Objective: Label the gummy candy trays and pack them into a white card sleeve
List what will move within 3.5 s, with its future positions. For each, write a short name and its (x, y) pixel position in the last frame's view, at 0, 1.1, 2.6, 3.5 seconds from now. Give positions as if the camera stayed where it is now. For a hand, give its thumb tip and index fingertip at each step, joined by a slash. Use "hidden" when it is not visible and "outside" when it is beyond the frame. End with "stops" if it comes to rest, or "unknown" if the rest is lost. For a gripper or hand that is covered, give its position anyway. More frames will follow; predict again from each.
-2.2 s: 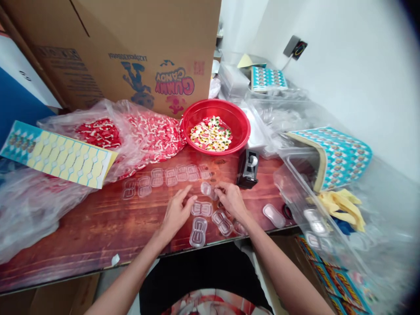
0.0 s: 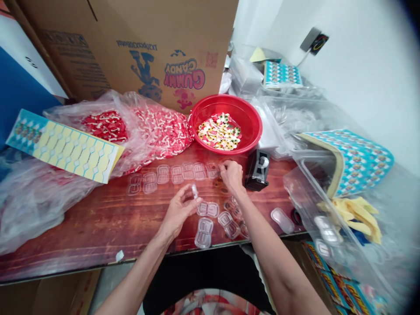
stack of clear plastic trays: (194, 192) (203, 190) (206, 193) (212, 197)
clear plastic tray: hidden (216, 187) (234, 173) (234, 173)
black tape dispenser: (257, 170) (257, 170) (282, 174) (285, 176)
left hand: (202, 198)/(193, 185) (211, 198)/(201, 185) (212, 201)/(203, 188) (215, 203)/(207, 189)
right hand: (223, 167)/(219, 169) (220, 184)/(217, 186) (259, 175)/(253, 170) (213, 199)/(212, 201)

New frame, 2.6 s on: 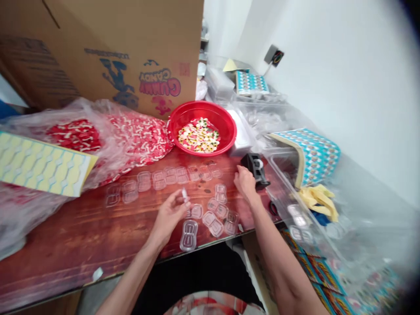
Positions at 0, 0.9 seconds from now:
right hand: (236, 174)/(232, 169) (193, 201)/(192, 203)

